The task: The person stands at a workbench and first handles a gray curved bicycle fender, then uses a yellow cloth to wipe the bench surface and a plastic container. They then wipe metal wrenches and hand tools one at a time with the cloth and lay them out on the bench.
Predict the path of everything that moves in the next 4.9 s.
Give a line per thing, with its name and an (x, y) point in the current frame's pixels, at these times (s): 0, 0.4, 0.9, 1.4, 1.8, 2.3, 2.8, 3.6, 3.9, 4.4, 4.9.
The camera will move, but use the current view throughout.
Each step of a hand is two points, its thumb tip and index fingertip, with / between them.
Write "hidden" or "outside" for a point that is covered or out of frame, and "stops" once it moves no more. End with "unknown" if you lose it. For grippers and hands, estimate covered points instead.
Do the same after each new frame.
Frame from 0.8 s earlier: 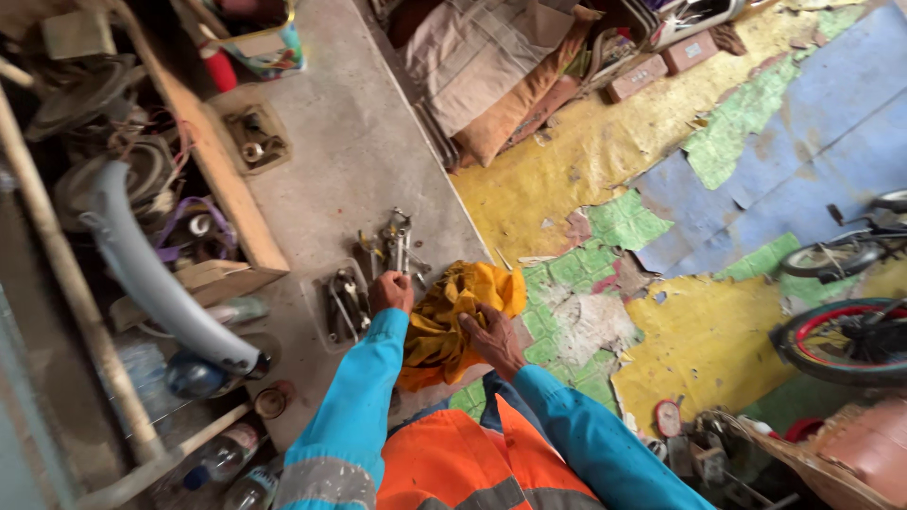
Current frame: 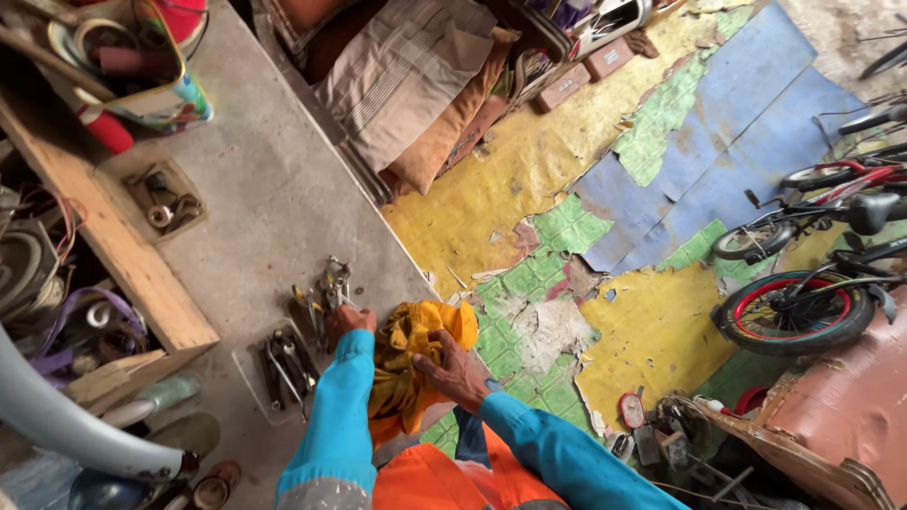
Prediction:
small steel wrench: (337, 296) (337, 303) (359, 336) (385, 373) (364, 366) (337, 357) (281, 372) hidden hidden hidden hidden
short steel wrench: hidden hidden hidden hidden hidden hidden hidden hidden (330, 317) (365, 335) (361, 336)
left hand: (367, 305)/(355, 312) (357, 309)/(351, 321) (379, 343)/(374, 340) (396, 369)/(396, 362) (382, 368)/(379, 357) (333, 337)/(344, 335) (273, 343)/(273, 341) (363, 329)/(337, 319) (350, 334)/(337, 335) (381, 340)/(380, 339) (391, 373)/(390, 367)
right hand: (415, 356)/(428, 336) (401, 351)/(415, 328) (383, 325)/(381, 326) (392, 318)/(387, 317) (373, 337)/(388, 341) (362, 381)/(372, 377) (384, 376)/(398, 373) (414, 364)/(422, 347) (412, 363)/(418, 343) (392, 333)/(395, 331) (396, 317)/(389, 319)

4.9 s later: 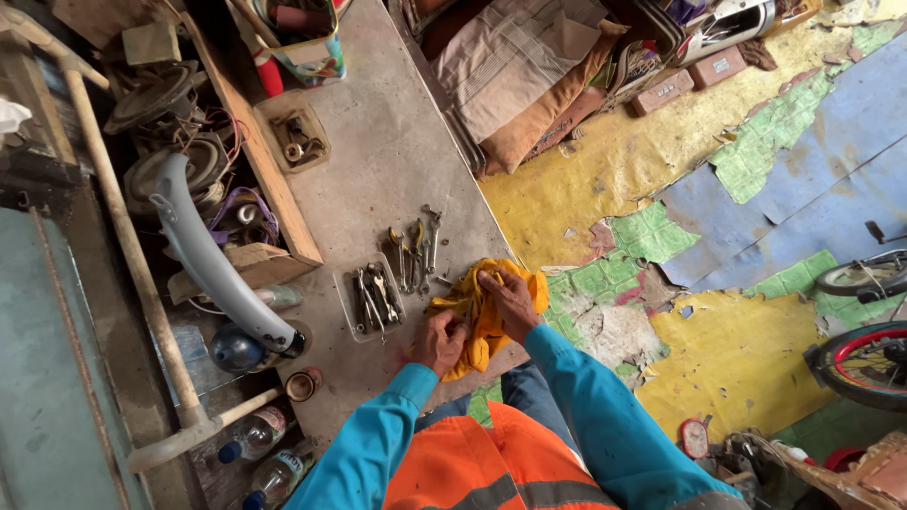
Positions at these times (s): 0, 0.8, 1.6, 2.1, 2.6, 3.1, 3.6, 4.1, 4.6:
short steel wrench: (443, 286) (437, 286) (375, 296) (373, 283) hidden hidden hidden hidden hidden
long silver wrench: (435, 242) (435, 242) (435, 242) (435, 242) (435, 242) (435, 245) (432, 247) (433, 273) (434, 303)
left hand: (464, 325)/(463, 321) (452, 282)/(444, 293) (373, 270)/(379, 269) (384, 275)/(380, 269) (418, 272)/(410, 273) (445, 266)/(434, 264) (443, 266)/(436, 268) (463, 314)/(459, 307) (443, 297)/(439, 295)
right hand: (478, 271)/(471, 274) (441, 316)/(448, 307) (453, 332)/(460, 328) (461, 326)/(469, 325) (466, 318)/(476, 309) (479, 277)/(489, 266) (480, 280)/(487, 272) (461, 263)/(463, 276) (445, 300)/(455, 304)

